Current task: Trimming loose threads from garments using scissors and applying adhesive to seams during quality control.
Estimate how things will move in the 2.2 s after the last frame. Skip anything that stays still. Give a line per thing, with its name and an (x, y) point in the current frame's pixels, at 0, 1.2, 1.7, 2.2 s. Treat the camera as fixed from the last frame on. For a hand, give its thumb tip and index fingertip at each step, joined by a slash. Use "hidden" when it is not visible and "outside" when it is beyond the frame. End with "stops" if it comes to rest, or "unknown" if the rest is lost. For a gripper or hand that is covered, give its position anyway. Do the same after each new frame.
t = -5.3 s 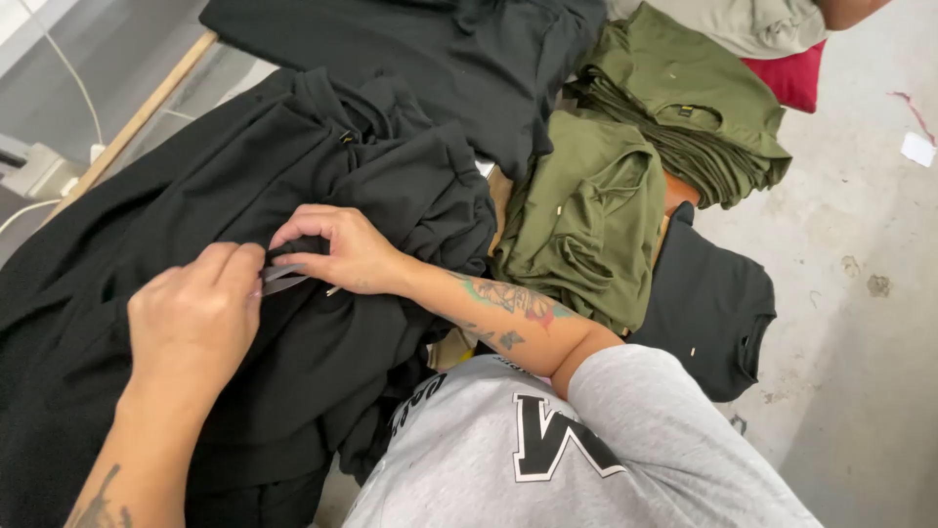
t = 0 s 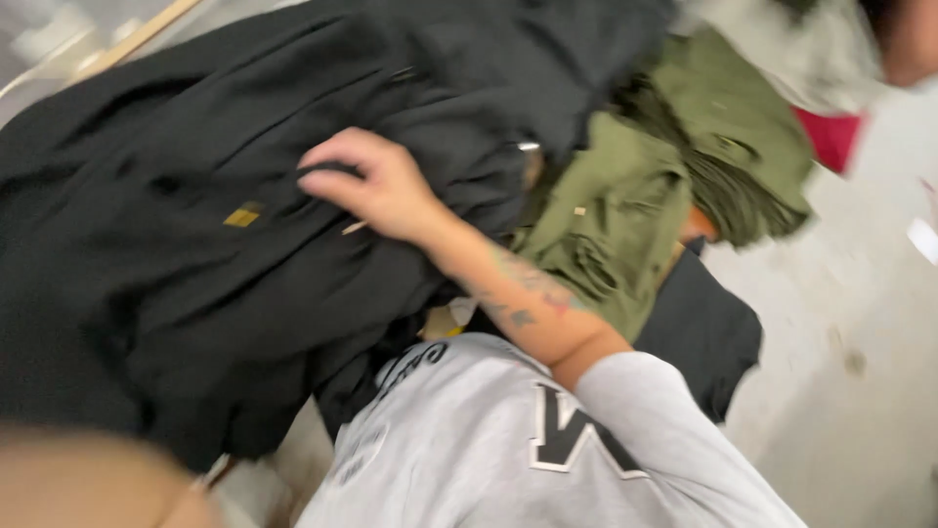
small metal thread snips: hidden (310, 174) (317, 179) (159, 80)
black shirt with yellow label and metal tag: (286, 271) (285, 264) (289, 261) (286, 245)
left hand: (111, 287)/(95, 270) (279, 176)/(274, 171) (285, 174)/(274, 186) (171, 43)/(177, 72)
right hand: (306, 180)/(304, 163) (298, 181)/(292, 170) (295, 181)/(292, 172) (320, 181)/(320, 141)

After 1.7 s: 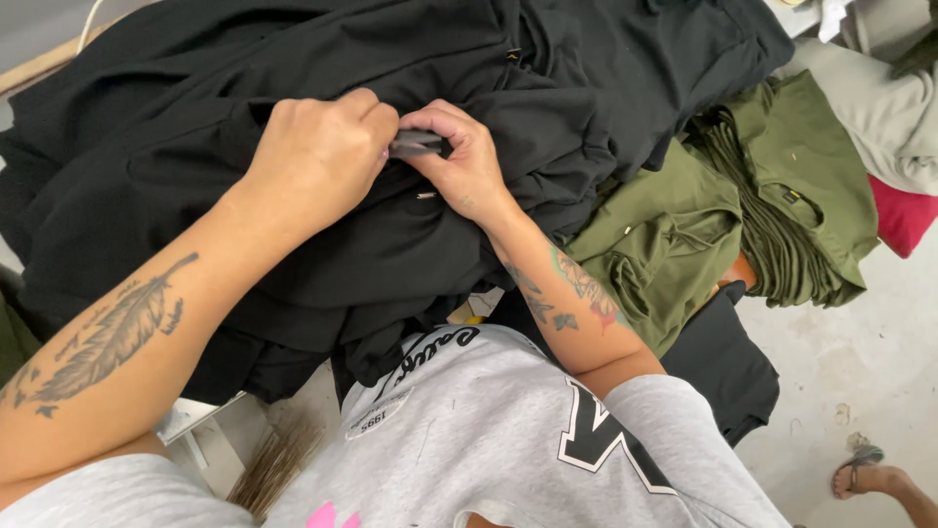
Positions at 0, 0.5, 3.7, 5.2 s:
small metal thread snips: (409, 145) (287, 13) (339, 30) (335, 45)
left hand: (380, 134)/(368, 143) outside/(304, 8) (361, 17)/(346, 41) (353, 32)/(337, 63)
right hand: (392, 143)/(390, 133) (419, 149)/(429, 108) unknown

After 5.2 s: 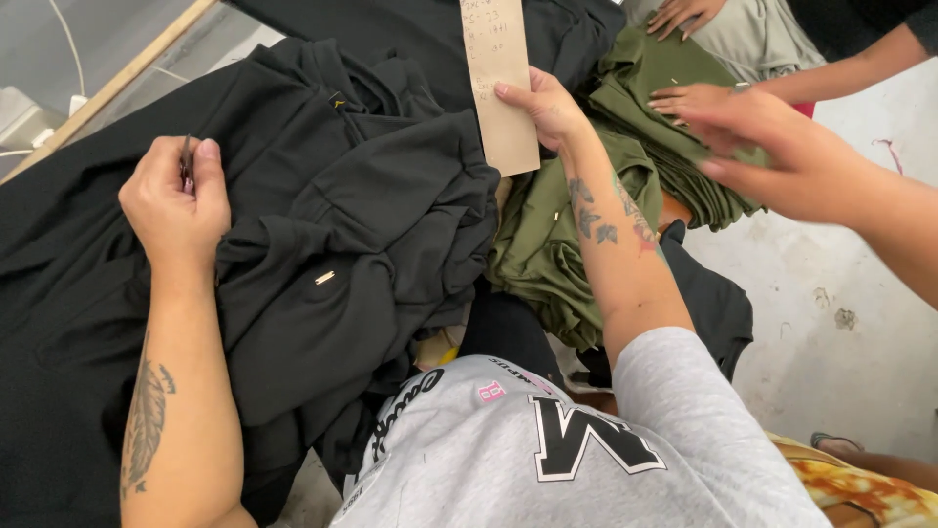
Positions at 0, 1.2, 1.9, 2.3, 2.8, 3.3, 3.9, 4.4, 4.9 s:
right hand: (495, 88)/(489, 74) (488, 73)/(466, 48) (487, 63)/(472, 50) (501, 73)/(471, 34) (501, 60)/(474, 30) (501, 58)/outside (500, 60)/(470, 31) (508, 59)/(483, 0) (518, 87)/(502, 62)

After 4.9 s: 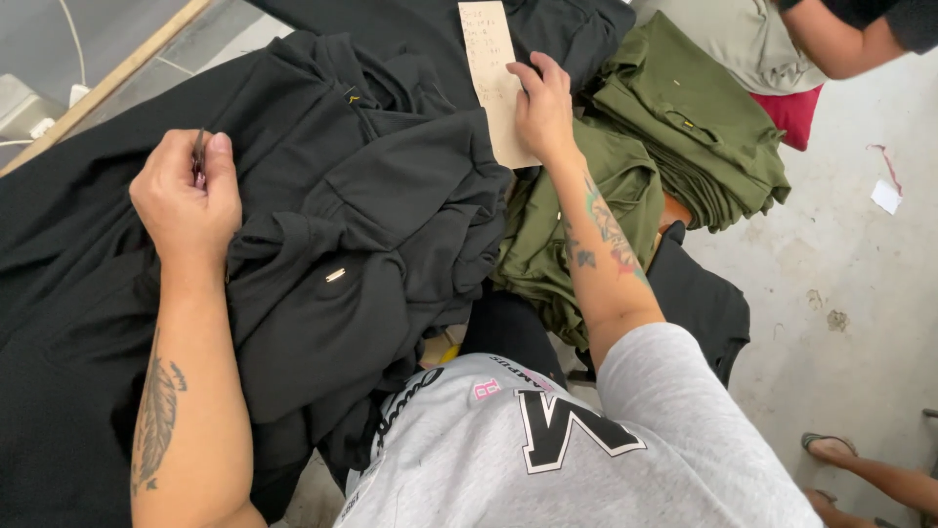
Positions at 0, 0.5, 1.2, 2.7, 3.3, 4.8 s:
small metal thread snips: (199, 158) (199, 158) (199, 155) (218, 292) (245, 294) (307, 277)
black shirt with yellow label and metal tag: (278, 304) (278, 304) (278, 304) (270, 347) (288, 338) (305, 343)
left hand: (212, 140)/(208, 172) (212, 140)/(210, 167) (210, 133)/(209, 163) (242, 264)/(248, 265) (259, 276)/(264, 276) (278, 278)/(289, 273)
right hand: (529, 88)/(513, 62) (492, 60)/(495, 24) (326, 211)/(314, 142) (293, 272)/(277, 229) (289, 266)/(291, 255) (316, 258)/(305, 258)

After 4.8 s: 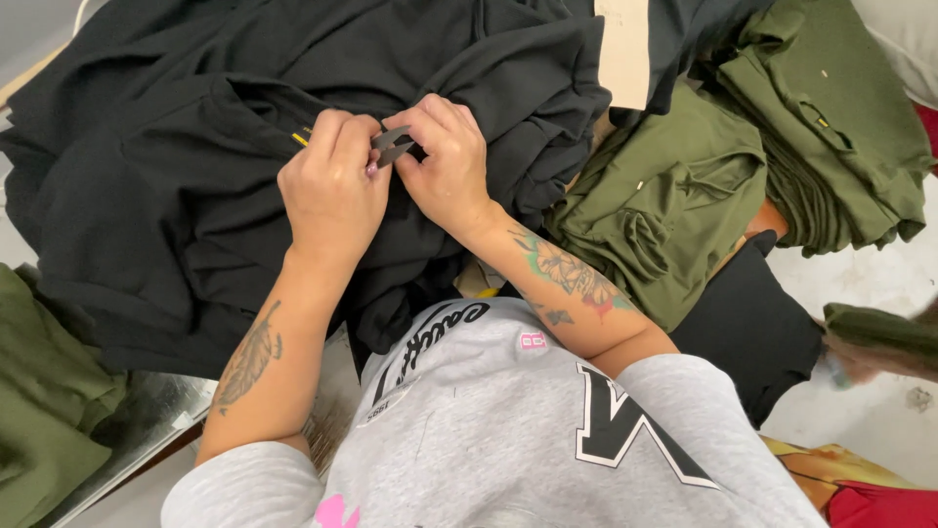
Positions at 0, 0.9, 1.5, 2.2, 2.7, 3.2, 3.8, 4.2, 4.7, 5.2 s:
small metal thread snips: (385, 150) (375, 139) (356, 149) (334, 160) (346, 172) (339, 177) (330, 178) stops
black shirt with yellow label and metal tag: (366, 220) (376, 217) (383, 220) (376, 223) (387, 216) (383, 219) stops
left hand: (359, 143)/(371, 139) (373, 152)/(361, 128) (387, 147)/(374, 123) (361, 136)/(359, 132) (374, 148)/(374, 144) (361, 147)/(362, 146) (367, 154)/(358, 152) (365, 148)/(353, 152) (368, 153)/(356, 149) (370, 160)/(363, 153)
right hand: (398, 135)/(389, 131) (393, 136)/(391, 128) (389, 134)/(393, 119) (399, 148)/(386, 136) (412, 135)/(395, 142) (404, 149)/(393, 146) (414, 149)/(399, 149) (401, 165)/(383, 149) (395, 164)/(388, 146) (404, 166)/(384, 149)

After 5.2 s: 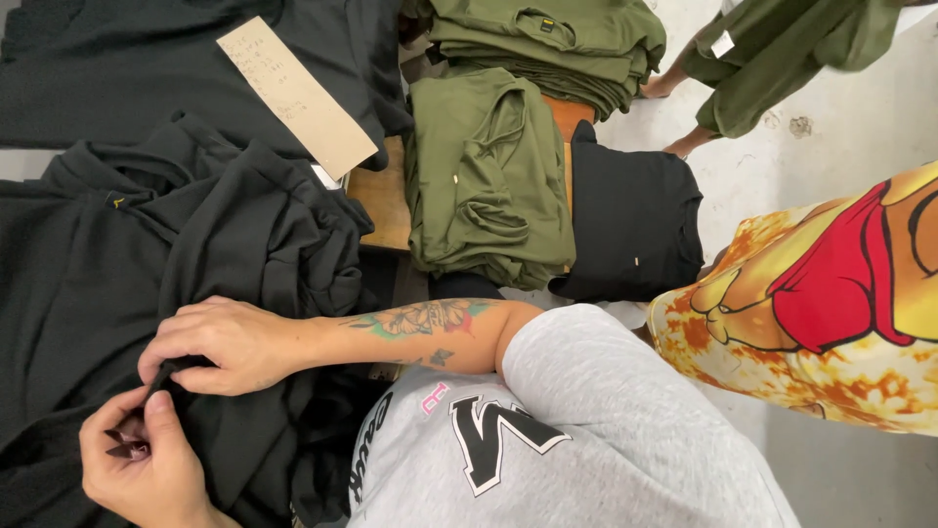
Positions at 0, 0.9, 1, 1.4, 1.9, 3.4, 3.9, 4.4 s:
small metal thread snips: (126, 443) (130, 433) (136, 442) (96, 486) (119, 456) (111, 427) (84, 441) (58, 415)
black shirt with yellow label and metal tag: (213, 430) (206, 424) (213, 432) (179, 457) (189, 441) (190, 429) (189, 431) (164, 457)
left hand: (156, 392)/(143, 394) (151, 386)/(140, 388) (155, 387)/(144, 390) (115, 429)/(77, 436) (123, 416)/(88, 417) (117, 383)/(97, 385) (94, 395)/(98, 407) (56, 424)/(29, 399)
right hand: (183, 375)/(148, 382) (166, 379)/(148, 375) (169, 380)/(151, 375) (114, 412)/(94, 403) (124, 407)/(120, 391) (139, 380)/(127, 371) (140, 381)/(125, 370) (127, 379)/(123, 367)

